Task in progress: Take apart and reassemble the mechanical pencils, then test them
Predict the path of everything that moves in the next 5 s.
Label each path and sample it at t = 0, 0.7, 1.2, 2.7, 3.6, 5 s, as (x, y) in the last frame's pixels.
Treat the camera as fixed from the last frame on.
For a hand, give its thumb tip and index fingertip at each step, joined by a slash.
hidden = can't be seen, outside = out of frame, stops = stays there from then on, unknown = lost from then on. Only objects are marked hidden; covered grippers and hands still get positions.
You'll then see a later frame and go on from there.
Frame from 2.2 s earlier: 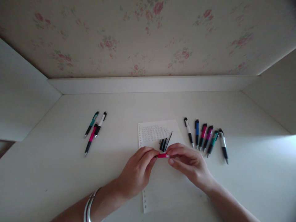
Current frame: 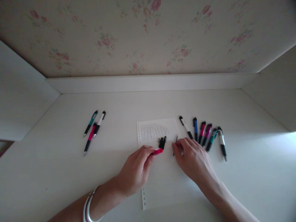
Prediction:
thin black refill: (175, 145) (180, 139) (178, 142) (176, 148) (171, 151) (159, 152)
right hand: (174, 143)/(177, 149) (180, 140)/(177, 132) (179, 142)/(177, 140) (169, 150)/(167, 154) (166, 153)/(164, 156) (169, 144)/(167, 143)

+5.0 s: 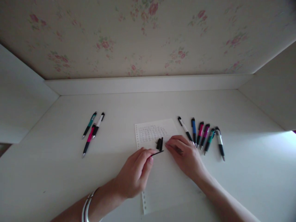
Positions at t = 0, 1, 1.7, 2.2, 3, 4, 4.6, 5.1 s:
black inner pen tube: (161, 144) (161, 144) (161, 144) (167, 143) (174, 147) (162, 160) stops
left hand: (152, 160)/(158, 154) (153, 160)/(155, 164) (153, 160)/(155, 164) (153, 160)/(156, 163) (153, 158)/(155, 161) (159, 166)/(158, 161) (159, 167)/(158, 162) (156, 165)/(158, 165)
right hand: (168, 144)/(165, 143) (169, 155)/(169, 151) (163, 159)/(163, 143) (164, 149)/(165, 151) (172, 150)/(171, 147) (158, 164)/(158, 161) (157, 163)/(159, 162) (158, 162)/(159, 164)

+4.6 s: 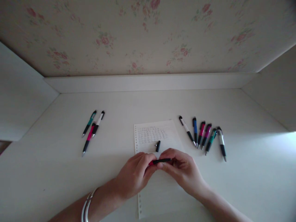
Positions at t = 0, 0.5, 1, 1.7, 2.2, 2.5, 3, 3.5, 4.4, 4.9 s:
black inner pen tube: (162, 160) (163, 160) (162, 160) (160, 161) (160, 162) (160, 162) (158, 160) (159, 160) (153, 152) (156, 153)
black rubber grip sleeve: (158, 146) (158, 146) (158, 146) (158, 146) (158, 146) (158, 146) (158, 146) (158, 146) (166, 143) (170, 144)
left hand: (159, 167)/(158, 162) (156, 164)/(159, 165) (156, 165)/(159, 166) (159, 167)/(159, 163) (158, 166)/(157, 168) (159, 166)/(159, 163) (157, 164)/(157, 163) (156, 165)/(158, 166) (151, 151)/(153, 162) (156, 155)/(155, 167)
right hand: (157, 163)/(159, 162) (158, 162)/(159, 164) (159, 163)/(155, 158) (158, 162)/(159, 165) (158, 165)/(157, 163) (158, 163)/(158, 164) (159, 163)/(158, 159) (161, 164)/(159, 158) (164, 148)/(164, 138) (171, 145)/(171, 139)

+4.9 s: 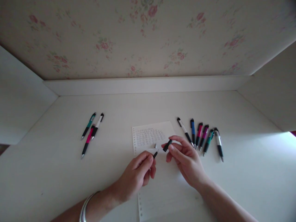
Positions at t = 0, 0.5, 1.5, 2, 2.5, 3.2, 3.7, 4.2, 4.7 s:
black rubber grip sleeve: (167, 146) (167, 146) (156, 155) (156, 155) (157, 156) (158, 158) (158, 159) stops
silver pen tip: (155, 146) (155, 146) (155, 146) (160, 147) (165, 148) (163, 152) (162, 155) stops
left hand: (155, 156)/(154, 169) (156, 159)/(161, 166) (154, 156)/(154, 167) (155, 157)/(156, 166) (157, 158)/(159, 165) (158, 158)/(159, 167) (158, 159)/(158, 169) stops
right hand: (170, 146)/(169, 140) (169, 146)/(170, 140) (160, 150)/(153, 141) (166, 150)/(156, 143) (168, 146)/(166, 146) (164, 152)/(163, 149) (165, 154)/(165, 142) stops

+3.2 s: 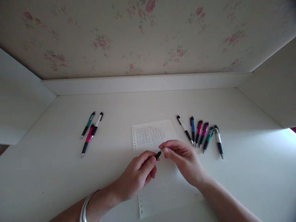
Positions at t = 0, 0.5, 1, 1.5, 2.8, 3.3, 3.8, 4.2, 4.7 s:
pink pen barrel: hidden hidden hidden hidden hidden (156, 165) (156, 160) (180, 149) (174, 145)
black rubber grip sleeve: (158, 155) (158, 157) (158, 158) (159, 158) (159, 159) (164, 155) (160, 144) (167, 145) (162, 156)
silver pen tip: (162, 150) (162, 152) (162, 154) (163, 153) hidden hidden (162, 135) (161, 143) hidden
left hand: (157, 156)/(159, 165) (157, 157)/(158, 166) (158, 159)/(159, 167) (158, 159)/(159, 168) (159, 160)/(160, 172) (165, 170)/(164, 173) (157, 157)/(160, 163) (158, 158)/(161, 167) (160, 159)/(159, 166)
right hand: (164, 150)/(163, 147) (165, 151)/(164, 140) (164, 152)/(163, 140) (165, 153)/(163, 140) (162, 154)/(156, 152) (167, 147)/(164, 149) (169, 147)/(165, 136) (165, 149)/(161, 145) (166, 150)/(159, 153)

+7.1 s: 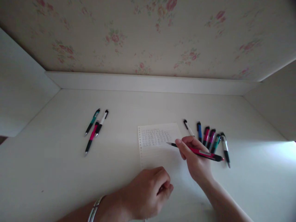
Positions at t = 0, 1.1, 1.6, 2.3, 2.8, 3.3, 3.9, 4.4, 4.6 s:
pink pen barrel: (196, 151) (182, 141) (183, 140) (185, 159) (176, 167) (173, 166) (180, 149) (176, 149) (179, 148)
black rubber grip sleeve: (175, 145) (166, 142) (167, 142) (181, 144) (177, 154) (175, 149) (171, 162) (169, 164) (174, 161)
silver pen tip: (169, 143) (162, 142) (164, 142) (178, 134) (178, 143) (177, 142) (168, 168) (170, 168) (171, 168)
left hand: (170, 187)/(166, 192) (169, 190)/(166, 196) (169, 190)/(167, 197) (174, 198)/(176, 177) (187, 211)/(184, 181) (178, 211)/(183, 176) (170, 172)/(168, 172) (169, 171)/(168, 179) (169, 172)/(166, 184)
right hand: (176, 139)/(178, 142) (169, 137)/(168, 142) (170, 137)/(170, 142) (173, 145)/(172, 142) (171, 158)/(168, 153) (176, 160)/(169, 151) (175, 155)/(170, 160) (171, 158)/(167, 161) (177, 153)/(171, 145)

